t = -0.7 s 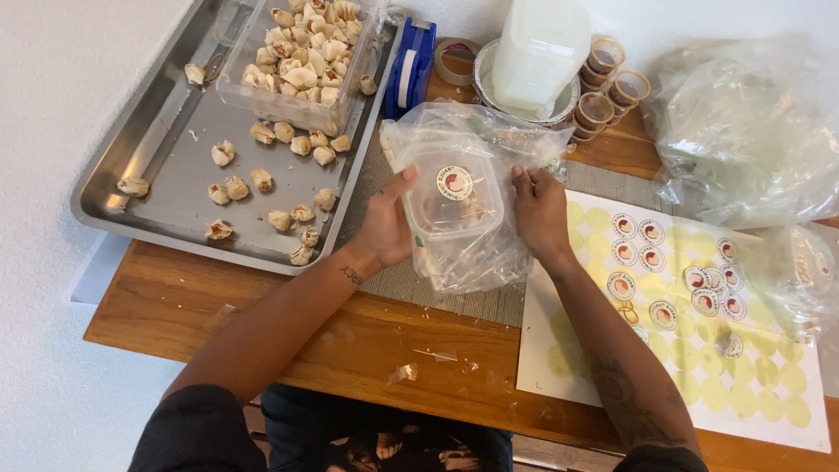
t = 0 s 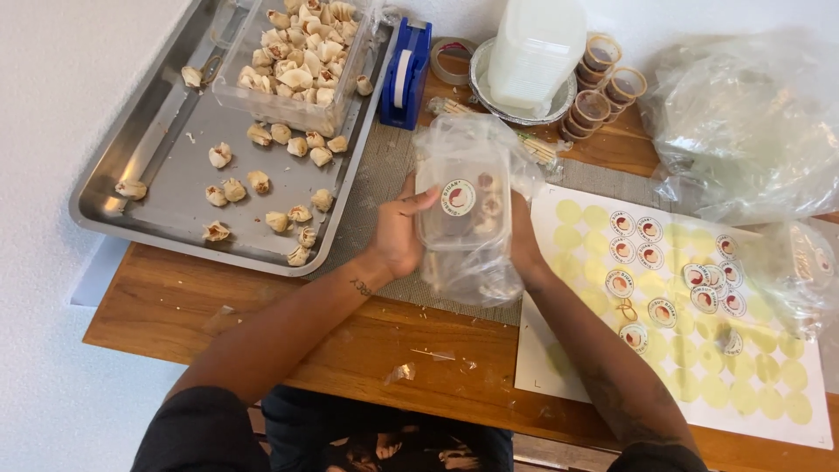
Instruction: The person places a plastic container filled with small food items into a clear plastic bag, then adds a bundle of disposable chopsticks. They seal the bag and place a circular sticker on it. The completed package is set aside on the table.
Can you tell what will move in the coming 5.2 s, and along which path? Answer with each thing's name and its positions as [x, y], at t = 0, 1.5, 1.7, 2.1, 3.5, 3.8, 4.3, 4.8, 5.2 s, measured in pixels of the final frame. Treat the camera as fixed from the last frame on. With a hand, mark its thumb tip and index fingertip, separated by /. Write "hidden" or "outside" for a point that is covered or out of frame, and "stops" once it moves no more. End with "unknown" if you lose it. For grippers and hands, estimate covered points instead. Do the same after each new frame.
clear lidded food container with round sticker: [463, 206] [458, 214] [458, 223] [470, 257] [478, 247] [407, 158] [392, 147] [382, 138] [415, 163]
clear plastic bag: [472, 210] [465, 221] [460, 232] [468, 264] [473, 250] [407, 160] [393, 153] [394, 146] [389, 146]
left hand: [439, 193]/[435, 162] [457, 191]/[458, 174] [461, 204]/[459, 178] [481, 248]/[479, 239] [471, 232]/[472, 234] [399, 139]/[405, 159] [368, 128]/[384, 147] [353, 112]/[372, 141] [392, 143]/[401, 150]
right hand: [488, 189]/[481, 196] [467, 205]/[462, 206] [518, 165]/[484, 175] [511, 171]/[504, 177] [530, 152]/[525, 175] [493, 187]/[477, 172] [457, 232]/[462, 228] [474, 210]/[478, 187] [463, 196]/[461, 186]

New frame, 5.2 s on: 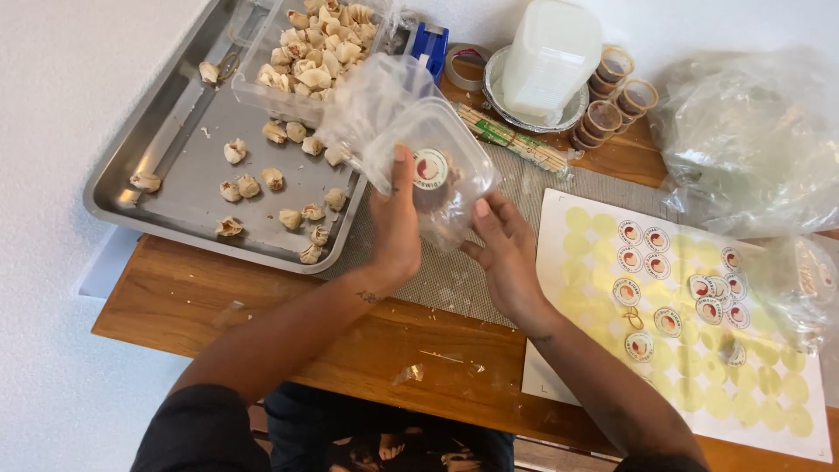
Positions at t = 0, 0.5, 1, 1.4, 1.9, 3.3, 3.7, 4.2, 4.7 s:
clear lidded food container with round sticker: [434, 165] [506, 202] [515, 241] [534, 232] [496, 230] [500, 267] [537, 250] outside outside
clear plastic bag: [409, 147] [484, 182] [507, 246] [521, 237] [488, 233] [492, 265] [526, 249] outside [835, 246]
left hand: [414, 144]/[419, 151] [457, 176]/[455, 179] [463, 193]/[497, 192] [473, 236]/[508, 209] [503, 236]/[503, 209] [486, 208]/[503, 244] [460, 200]/[475, 202] [481, 237]/[482, 231] [475, 240]/[479, 233]
right hand: [481, 199]/[476, 189] [525, 194]/[507, 195] [536, 233]/[521, 237] [567, 219]/[515, 223] [503, 240]/[525, 235] [563, 237]/[507, 221] [605, 224]/[549, 205] outside outside

